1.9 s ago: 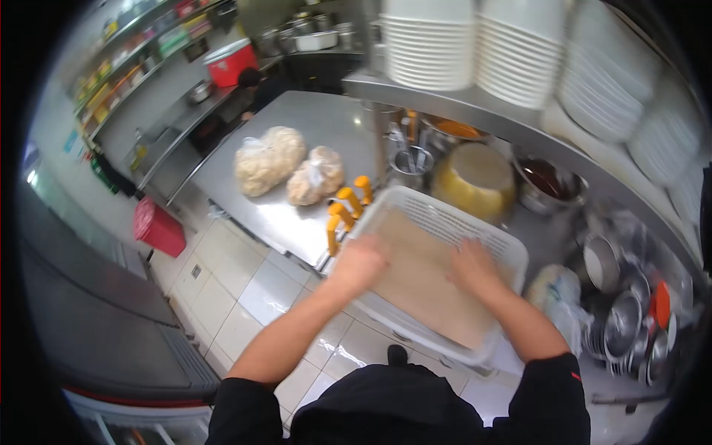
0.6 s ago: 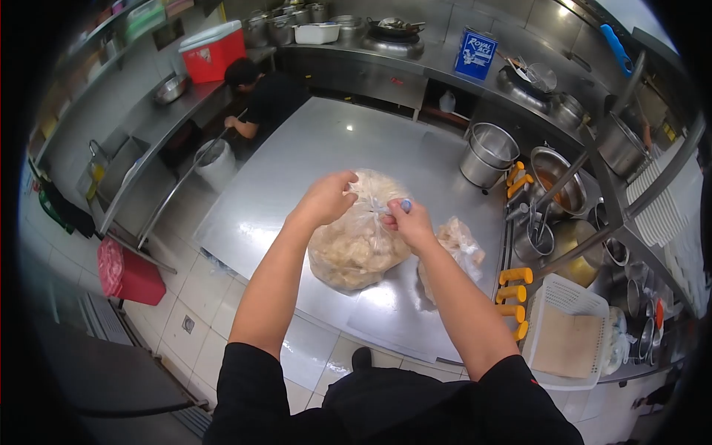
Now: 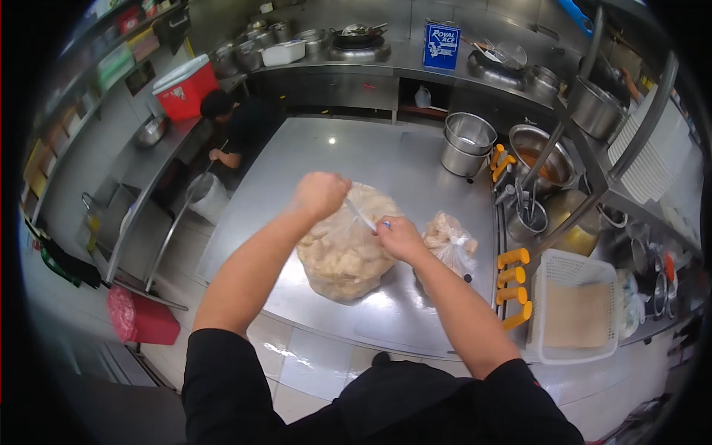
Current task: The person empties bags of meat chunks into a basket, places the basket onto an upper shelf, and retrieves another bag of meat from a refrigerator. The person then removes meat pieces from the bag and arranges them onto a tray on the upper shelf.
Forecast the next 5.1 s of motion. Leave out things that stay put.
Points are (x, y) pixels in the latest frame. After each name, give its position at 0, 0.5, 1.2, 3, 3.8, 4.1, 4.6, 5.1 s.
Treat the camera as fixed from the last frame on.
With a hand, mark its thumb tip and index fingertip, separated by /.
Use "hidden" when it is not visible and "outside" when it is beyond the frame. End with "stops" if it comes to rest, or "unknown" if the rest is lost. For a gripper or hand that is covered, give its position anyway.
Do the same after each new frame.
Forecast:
large clear plastic bag of meat chunks: (348, 245) (362, 240) (341, 289) hidden (619, 320) (668, 317) hidden (657, 298)
left hand: (339, 196)/(338, 197) (319, 285)/(316, 283) (292, 324)/(319, 309) unknown
right hand: (380, 225)/(376, 234) (354, 239)/(350, 228) (323, 266)/(322, 276) unknown

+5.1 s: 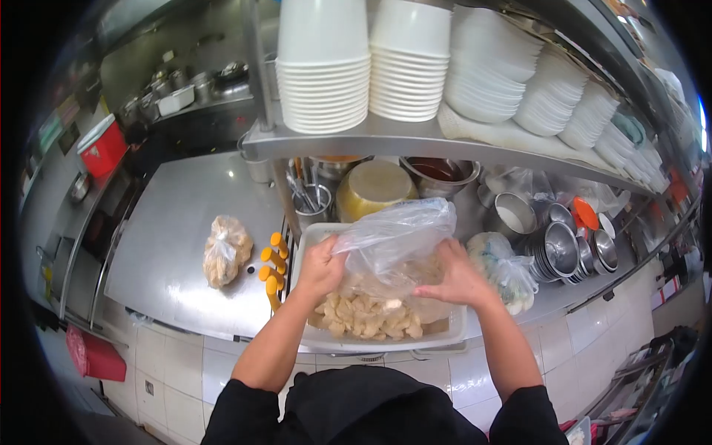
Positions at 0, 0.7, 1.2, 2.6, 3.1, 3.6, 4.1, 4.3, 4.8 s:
large clear plastic bag of meat chunks: (392, 250) (376, 234) (390, 221) (339, 198) (257, 200) (172, 195) (174, 221) (127, 221) (83, 215)
left hand: (351, 245)/(351, 244) (359, 234)/(351, 223) (366, 240)/(348, 212) (331, 209)/(341, 204) (246, 213)/(246, 199) (155, 206)/(167, 196) (159, 264)/(156, 232) (125, 247)/(118, 207) (86, 218)/(81, 217)
right hand: (425, 265)/(432, 245) (425, 204)/(430, 233) (452, 163)/(454, 199) (413, 297)/(431, 262) (356, 283)/(370, 247) (273, 285)/(299, 245) (188, 237)/(194, 222) (133, 227)/(133, 208) (113, 256)/(122, 244)

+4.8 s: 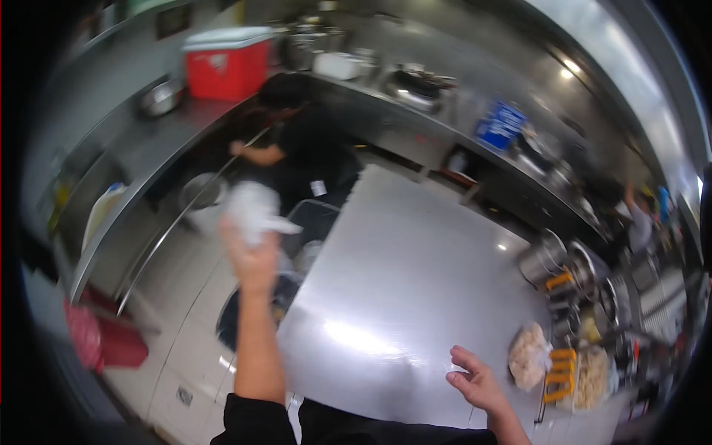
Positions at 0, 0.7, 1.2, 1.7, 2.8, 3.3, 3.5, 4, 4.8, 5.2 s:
small clear plastic bag of meat chunks: (530, 356) (530, 356) (532, 373) (526, 387) (546, 374) stops
left hand: (274, 231)/(240, 213) (525, 369)/(532, 354) (547, 362)/(550, 354) (539, 373)/(539, 368) (601, 379)/(603, 367) (591, 372)/(591, 363) (589, 394)/(591, 381) (593, 370)/(590, 354) (557, 375)/(553, 371) (548, 375)/(545, 370)
right hand: (448, 377)/(453, 352) (524, 404)/(526, 397) (544, 401)/(550, 388) (545, 375)/(544, 371) (595, 379)/(603, 368) (588, 396)/(595, 383) (587, 398)/(597, 380) (601, 361)/(601, 351) stops

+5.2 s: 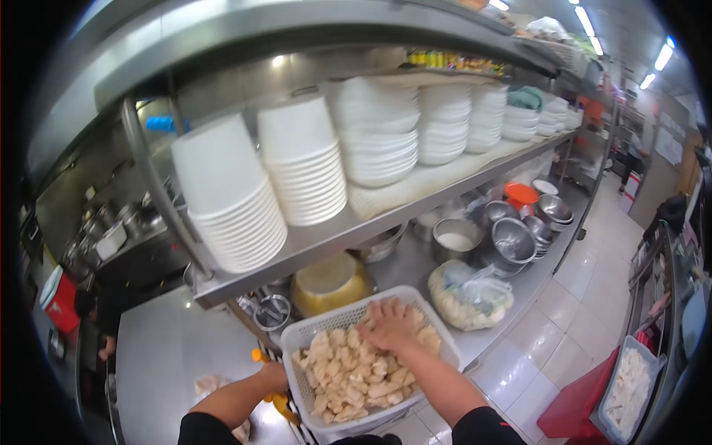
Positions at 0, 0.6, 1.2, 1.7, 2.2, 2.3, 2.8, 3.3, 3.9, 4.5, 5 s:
small clear plastic bag of meat chunks: (217, 396) (217, 396) (217, 396) (217, 396) (213, 402) (215, 406) (191, 421) (154, 398) (188, 390) (135, 365) (329, 355)
left hand: (291, 387)/(290, 382) (336, 346)/(321, 325) (361, 370)/(353, 352) (348, 411)/(327, 381) (223, 407)/(209, 396) (207, 404)/(197, 393) (178, 414)/(173, 404) (162, 396)/(167, 395) (162, 389)/(166, 388) (140, 420)/(153, 383) (291, 378)/(288, 356)
right hand: (361, 325)/(376, 300) (372, 327)/(382, 305) (408, 355)/(415, 339) (379, 378)/(385, 345) (258, 444)/(248, 418) (230, 442)/(219, 418) (183, 412)/(174, 391) (152, 412)/(141, 407) (176, 394)/(186, 392) (139, 357)/(137, 343) (389, 336)/(413, 308)

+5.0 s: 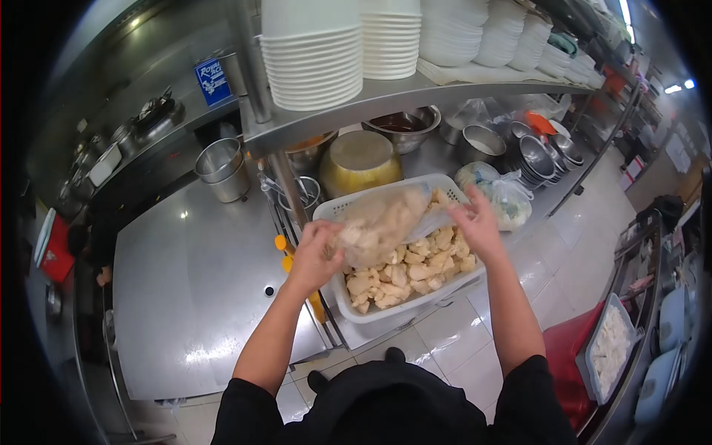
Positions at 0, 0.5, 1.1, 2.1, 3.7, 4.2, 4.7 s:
small clear plastic bag of meat chunks: (380, 226) (366, 222) (411, 216) (390, 205) hidden hidden (371, 214)
single pale meat chunk: hidden hidden hidden (463, 285) (463, 285) (507, 297) (539, 305)
left hand: (337, 254)/(338, 226) (326, 240)/(317, 228) (352, 179)/(355, 183) (443, 265)/(428, 223) (403, 364)/(407, 355) unknown
right hand: (449, 204)/(465, 184) (395, 179)/(392, 179) (486, 143)/(478, 147) (439, 229)/(453, 207) (473, 427)/(470, 434) unknown

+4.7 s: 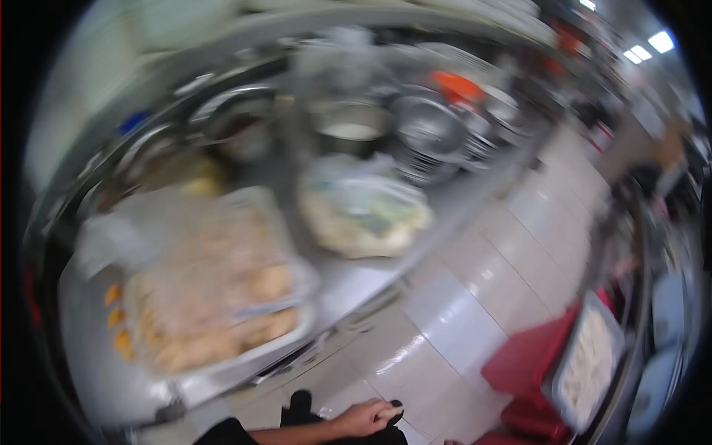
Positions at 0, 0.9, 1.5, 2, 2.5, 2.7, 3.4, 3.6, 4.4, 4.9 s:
small clear plastic bag of meat chunks: (189, 256) (211, 216) (186, 229) (140, 228) (135, 239) (120, 268) (185, 361) (183, 358) hidden hidden
left hand: (388, 421)/(393, 408) (157, 242)/(163, 235) (105, 235)/(104, 213) (81, 244)/(85, 232) (83, 291)/(50, 238) (95, 288)/(71, 243) (151, 360)/(150, 344) (147, 365)/(148, 350) unknown
right hand: (444, 441)/(448, 440) (189, 257)/(196, 240) (176, 221)/(202, 189) (130, 280)/(123, 193) (95, 227)/(99, 210) (78, 286)/(77, 253) (290, 269)/(291, 262) (294, 297)/(292, 280) unknown

